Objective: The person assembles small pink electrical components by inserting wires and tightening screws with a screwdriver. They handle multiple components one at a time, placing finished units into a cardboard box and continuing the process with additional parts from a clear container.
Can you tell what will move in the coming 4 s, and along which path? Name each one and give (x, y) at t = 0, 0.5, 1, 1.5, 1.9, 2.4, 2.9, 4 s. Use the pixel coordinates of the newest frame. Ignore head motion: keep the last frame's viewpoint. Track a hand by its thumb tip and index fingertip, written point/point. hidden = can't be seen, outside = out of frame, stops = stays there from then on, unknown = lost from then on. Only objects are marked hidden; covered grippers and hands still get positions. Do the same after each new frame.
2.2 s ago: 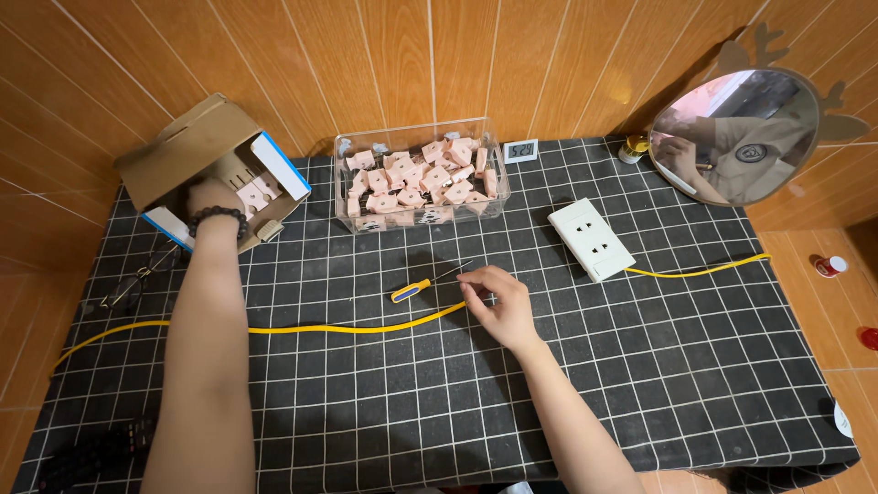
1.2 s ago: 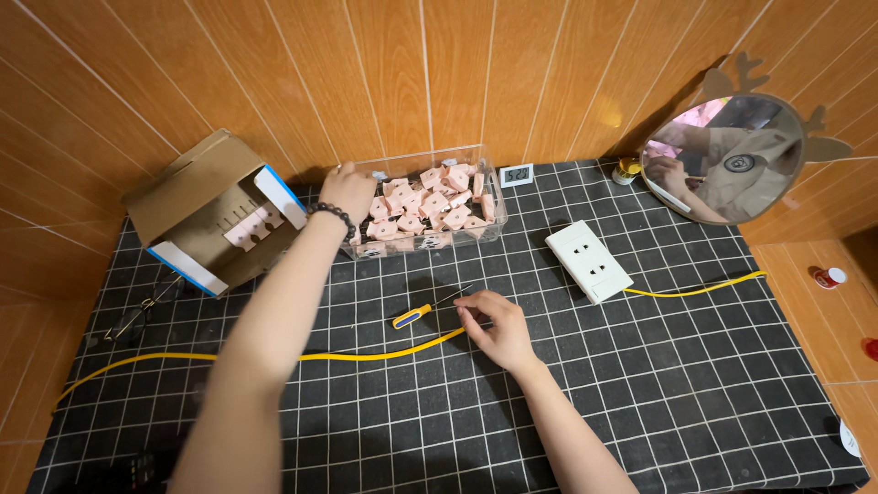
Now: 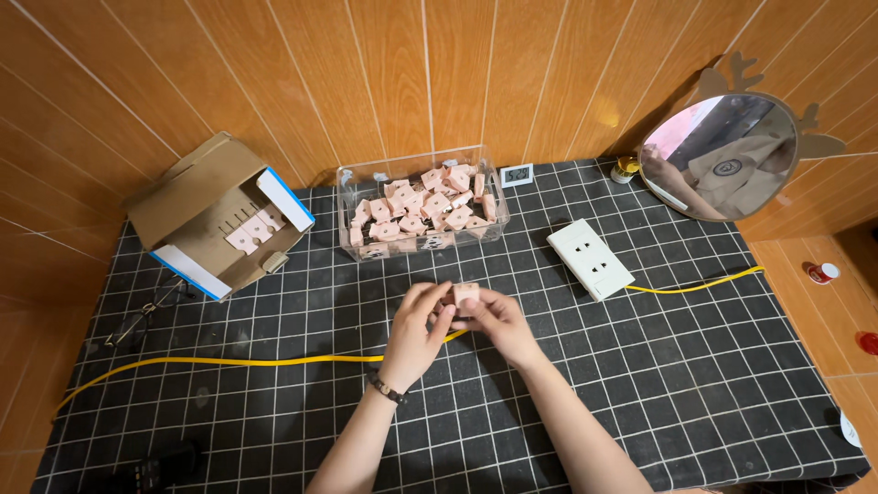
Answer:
yellow and blue screwdriver: (426, 304) (424, 302) (432, 303) (442, 307) (444, 306) (441, 305) (438, 303) (436, 311)
pink plug body: (466, 296) (512, 270) (505, 278) (503, 275) (500, 277) (493, 277) stops
left hand: (450, 307)/(448, 285) (410, 302)/(419, 293) (432, 314)/(426, 296) (439, 317)/(442, 302) (438, 316)/(444, 306) (434, 315)/(440, 300) (427, 310)/(436, 298) (418, 303)/(436, 308)
right hand: (467, 297)/(452, 287) (533, 264)/(500, 260) (501, 285)/(491, 266) (511, 272)/(495, 259) (515, 274)/(492, 257) (505, 275)/(494, 257) (496, 283)/(498, 261) (493, 288)/(497, 263)

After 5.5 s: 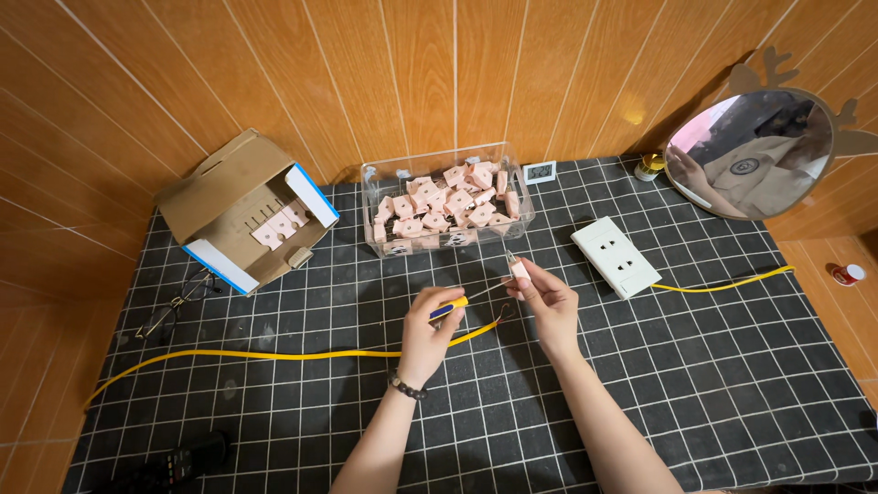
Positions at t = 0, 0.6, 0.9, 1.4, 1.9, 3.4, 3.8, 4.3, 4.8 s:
pink plug body: (520, 272) (516, 271) (517, 270) (517, 270) (512, 270) (513, 270) (525, 269) (539, 264) (542, 272)
left hand: (461, 308)/(461, 291) (447, 295)/(457, 305) (456, 302)/(457, 292) (450, 298)/(459, 304) (443, 294)/(456, 300) (465, 303)/(464, 295) (458, 299)/(457, 291) stops
right hand: (520, 280)/(523, 257) (518, 278)/(518, 258) (520, 277)/(518, 259) (520, 276)/(518, 257) (517, 276)/(515, 257) (513, 277)/(517, 256) (538, 263)/(517, 262) (553, 257)/(531, 255) (536, 276)/(546, 256)

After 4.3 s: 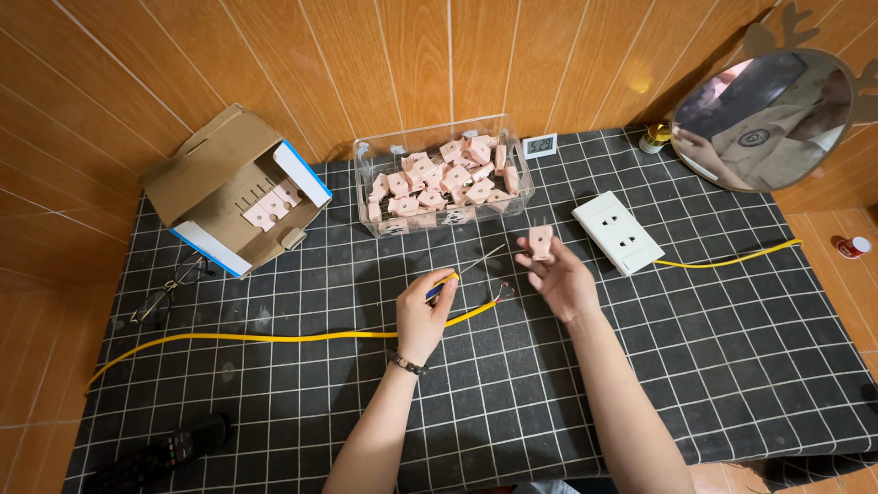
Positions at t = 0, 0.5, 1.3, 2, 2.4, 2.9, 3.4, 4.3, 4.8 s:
yellow and blue screwdriver: (456, 276) (458, 277) (461, 280) (501, 326) (497, 322) (482, 312) (478, 313) (429, 269) (442, 275)
yellow cable with stripped end: (280, 339) (280, 339) (280, 339) (283, 351) (285, 369) stops
pink plug body: (540, 243) (543, 251) (572, 237) (548, 243) (509, 264) (487, 290) (486, 291) (498, 275) (507, 263)
left hand: (454, 279)/(453, 271) (457, 280)/(455, 271) (455, 280)/(459, 278) (500, 337)/(503, 326) (495, 327)/(499, 322) (486, 314)/(477, 272) (482, 314)/(474, 277) (430, 276)/(425, 259) (443, 281)/(444, 272)
right hand: (554, 236)/(532, 234) (537, 256)/(547, 235) (582, 236)/(573, 227) (561, 239)/(541, 232) (520, 259)/(500, 250) (493, 284)/(470, 274) (494, 278)/(474, 279) (500, 267)/(493, 255) (501, 266)/(505, 248)

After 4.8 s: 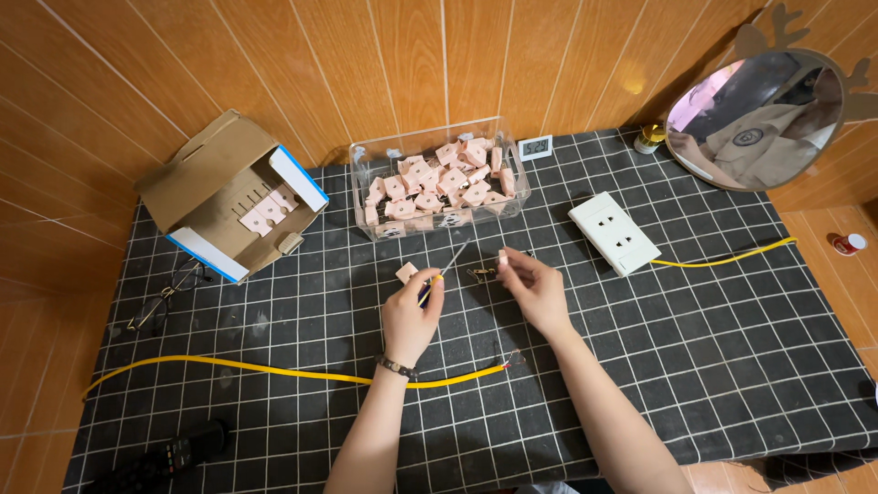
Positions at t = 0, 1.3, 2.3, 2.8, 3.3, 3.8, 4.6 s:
yellow and blue screwdriver: (439, 276) (439, 277) (452, 285) (463, 291) stops
pink plug body: (503, 263) (498, 296) stops
left hand: (440, 282)/(440, 273) (439, 279)/(440, 271) (453, 291)/(453, 276) (465, 299)/(463, 286) (459, 293)/(459, 279) stops
right hand: (497, 267)/(501, 249) (493, 283)/(489, 279) (532, 247)/(526, 242) (538, 246)/(536, 236) (535, 246)/(532, 233) (533, 249)/(528, 238) (533, 250)/(526, 240)

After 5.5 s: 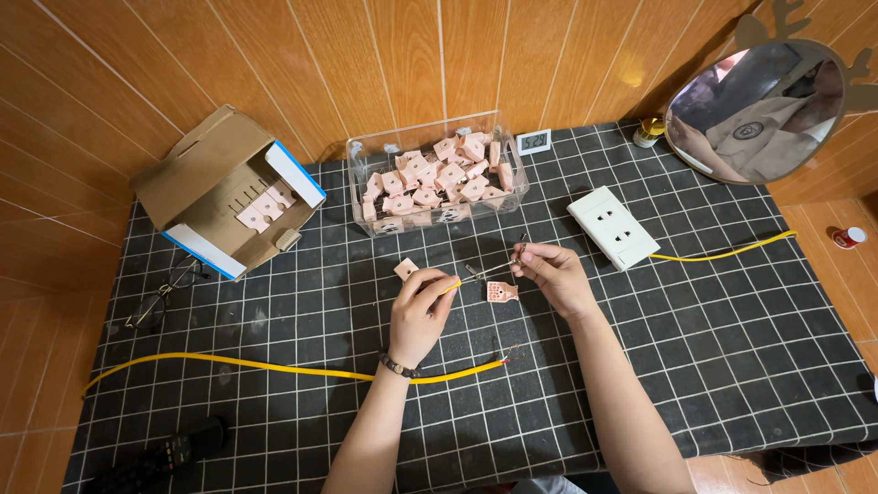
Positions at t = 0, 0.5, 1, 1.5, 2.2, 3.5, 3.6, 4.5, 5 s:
metal plug pin: (514, 258) (513, 258) (513, 259) (512, 259) (512, 259) (489, 257) (487, 258) stops
left hand: (451, 285)/(458, 279) (452, 287)/(461, 281) (443, 280)/(452, 285) (458, 294)/(452, 268) (442, 278)/(453, 282) (413, 275)/(438, 278) (412, 278)/(436, 278) (417, 279)/(437, 280) (421, 280)/(439, 281)
right hand: (523, 254)/(517, 244) (520, 255)/(515, 246) (514, 259)/(514, 250) (513, 259)/(512, 250) (512, 259)/(509, 252) (509, 263)/(502, 249) (501, 264)/(493, 252) (486, 294)/(478, 286) (482, 297)/(475, 292)

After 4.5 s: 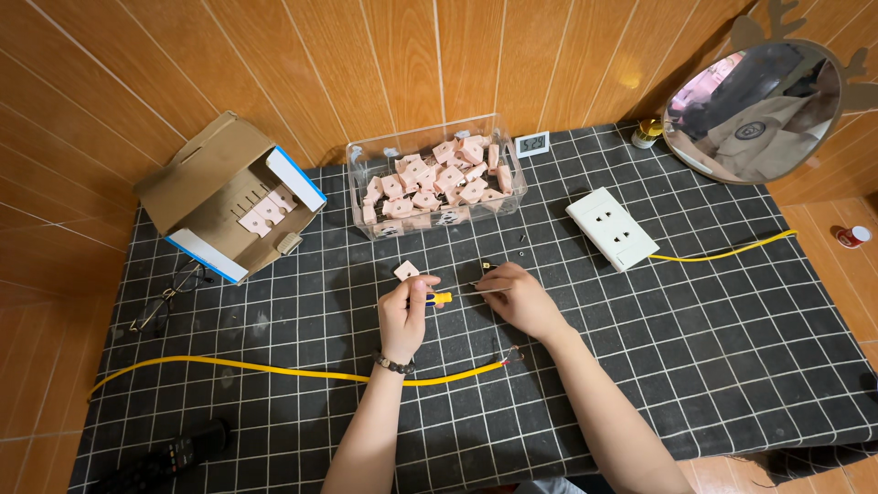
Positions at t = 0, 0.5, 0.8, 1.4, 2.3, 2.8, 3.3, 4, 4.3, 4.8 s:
yellow and blue screwdriver: (449, 296) (449, 298) (447, 297) (451, 286) (453, 286) (453, 288) (450, 287) (450, 290) (450, 287) (377, 269)
metal plug pin: (476, 284) (475, 286) (497, 257) stops
left hand: (416, 281)/(436, 283) (420, 282)/(438, 283) (419, 280)/(435, 280) (452, 288)/(447, 281) (452, 289)/(450, 283) (438, 278)/(448, 281) (452, 285)/(450, 277) (435, 277)/(445, 287) (447, 283)/(450, 281) (384, 267)/(377, 265)
right hand: (486, 296)/(477, 288) (481, 299)/(474, 294) (497, 266)/(502, 251) (521, 253)/(517, 238) (514, 260)/(511, 245) (507, 265)/(505, 254) stops

